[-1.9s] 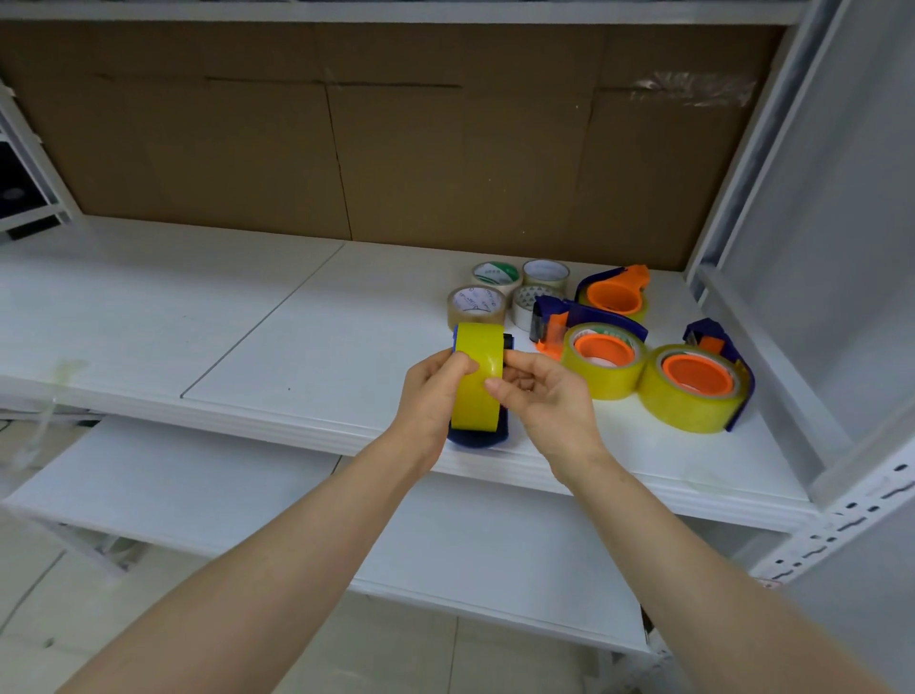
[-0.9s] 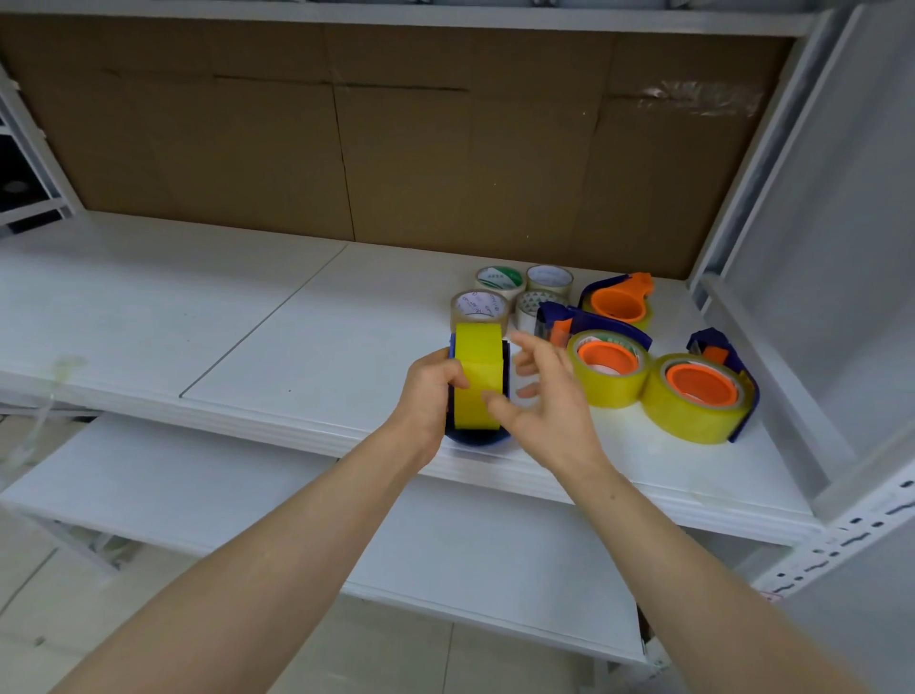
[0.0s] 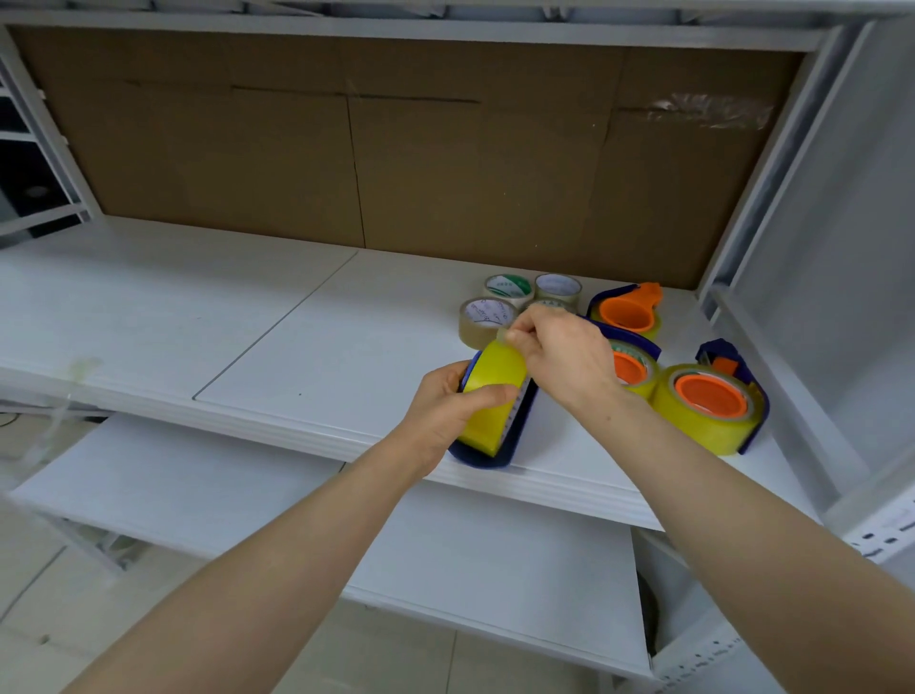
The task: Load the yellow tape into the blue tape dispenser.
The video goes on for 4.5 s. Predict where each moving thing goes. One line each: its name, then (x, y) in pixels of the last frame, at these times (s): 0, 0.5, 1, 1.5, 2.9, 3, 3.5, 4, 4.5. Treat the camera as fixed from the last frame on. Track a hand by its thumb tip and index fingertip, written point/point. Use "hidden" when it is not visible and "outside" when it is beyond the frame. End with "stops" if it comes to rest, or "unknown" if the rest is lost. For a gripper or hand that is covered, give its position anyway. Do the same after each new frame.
blue tape dispenser with yellow tape roll: (493, 403) (495, 412) (490, 406) (488, 403) (505, 404) (507, 403) (520, 405) (508, 403) (484, 398)
left hand: (516, 392)/(509, 379) (498, 377)/(489, 390) (490, 366)/(479, 380) (491, 337)/(460, 356) (520, 340)/(486, 375) (523, 348)/(491, 377) (527, 356)/(505, 379) (515, 350)/(486, 391) (487, 344)/(471, 370)
right hand: (511, 325)/(516, 325) (539, 329)/(542, 327) (545, 328)/(544, 345) (544, 312)/(543, 326) (540, 389)/(555, 393) (544, 395)/(558, 397) (567, 390)/(576, 397) (555, 348)/(556, 350) (549, 309)/(552, 312)

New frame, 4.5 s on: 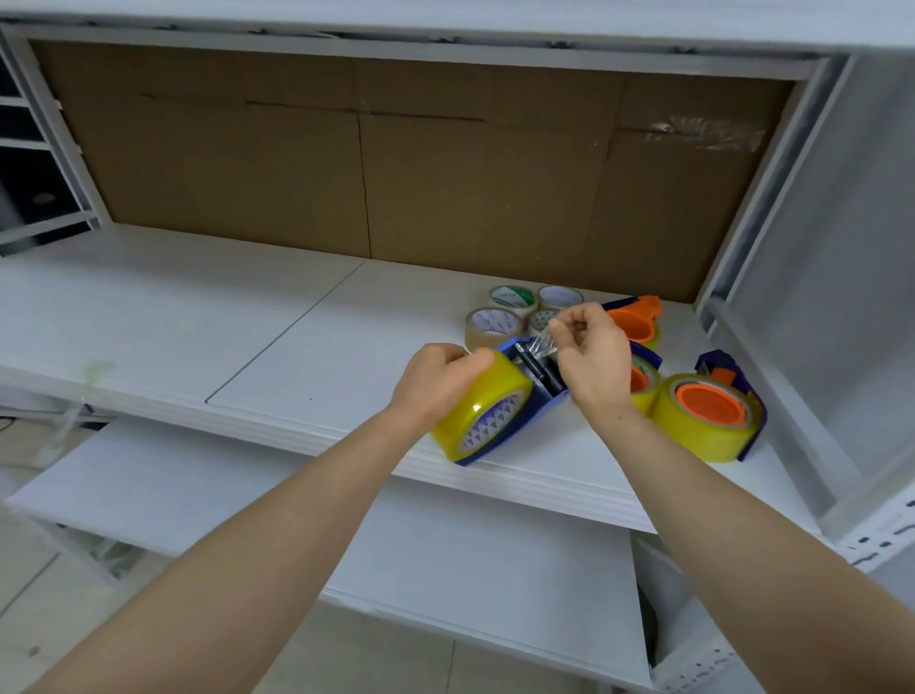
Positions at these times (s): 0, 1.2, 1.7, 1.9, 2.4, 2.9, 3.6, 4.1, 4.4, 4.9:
blue tape dispenser with yellow tape roll: (495, 402) (495, 401) (476, 394) (476, 391) (452, 383) (459, 360) (486, 370) (517, 379) (526, 390) (519, 393)
short strip of yellowish clear tape: hidden hidden hidden hidden hidden (540, 462) (538, 489) (547, 482) stops
left hand: (498, 350)/(482, 376) (483, 342)/(465, 367) (446, 335)/(443, 355) (446, 335)/(442, 355) (411, 341)/(421, 357) (418, 320)/(423, 336) (449, 320)/(453, 340) (488, 332)/(481, 352) (501, 352)/(490, 383) (497, 354)/(485, 384)
right hand: (556, 318)/(559, 320) (598, 330)/(595, 340) (536, 361)/(516, 359) (536, 365)/(519, 358) (513, 391)/(529, 387) (544, 448)/(550, 437) (547, 459)/(548, 441) (631, 375)/(616, 361) (610, 331)/(604, 360) (577, 346)/(575, 342)

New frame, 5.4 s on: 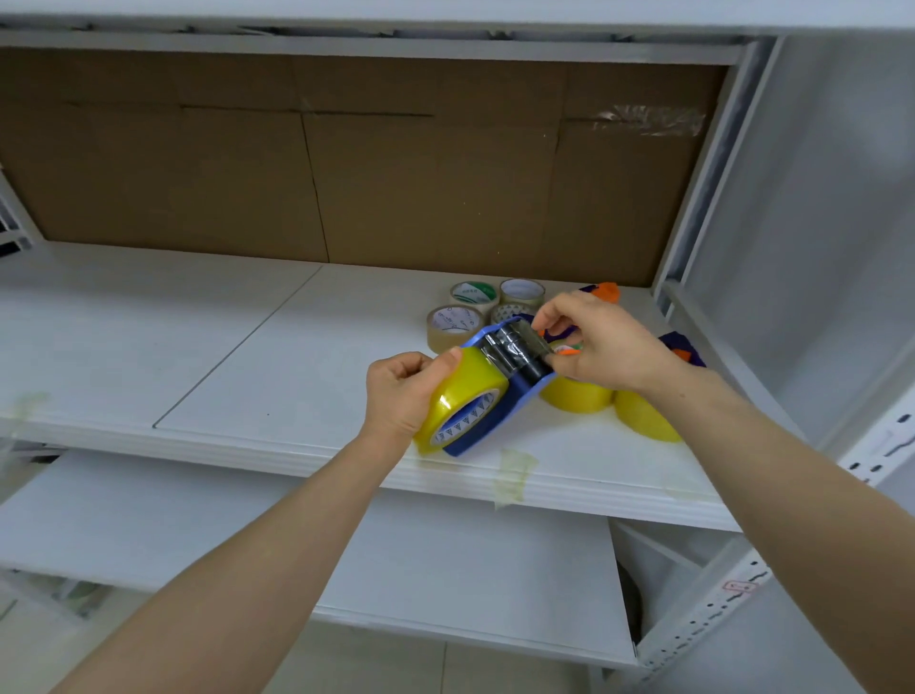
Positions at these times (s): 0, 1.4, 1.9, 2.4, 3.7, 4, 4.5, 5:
blue tape dispenser with yellow tape roll: (476, 389) (480, 387) (475, 386) (480, 389) (475, 378) (472, 378) (471, 369) (481, 372)
left hand: (455, 348)/(447, 377) (464, 344)/(447, 381) (467, 337)/(444, 380) (469, 324)/(462, 357) (442, 331)/(438, 351) (437, 330)/(434, 349) (437, 325)/(434, 348) (449, 321)/(442, 345)
right hand: (547, 359)/(531, 329) (506, 322)/(518, 327) (510, 314)/(514, 315) (541, 290)/(542, 302) (554, 303)/(559, 311) (515, 342)/(499, 351) (535, 278)/(514, 301) (522, 297)/(511, 314)

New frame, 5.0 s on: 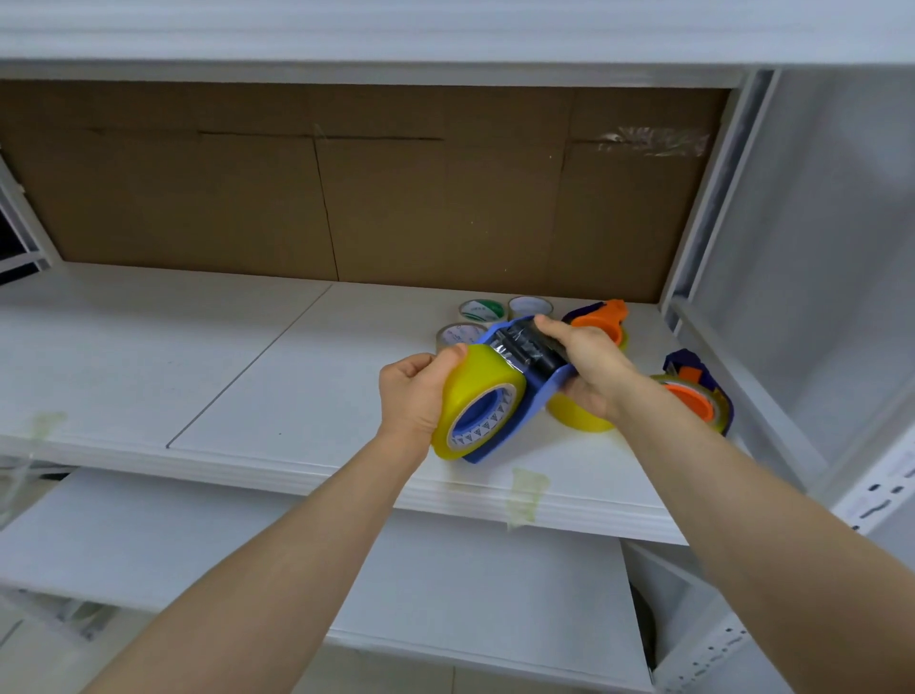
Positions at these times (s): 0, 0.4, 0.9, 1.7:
blue tape dispenser with yellow tape roll: (493, 392) (481, 357) (563, 302) (660, 313)
left hand: (461, 341)/(455, 366) (428, 338)/(444, 350) (504, 281)/(529, 304) (540, 298)/(539, 299)
right hand: (533, 317)/(521, 333) (488, 369)/(492, 366) (580, 314)/(599, 322) (685, 295)/(698, 283)

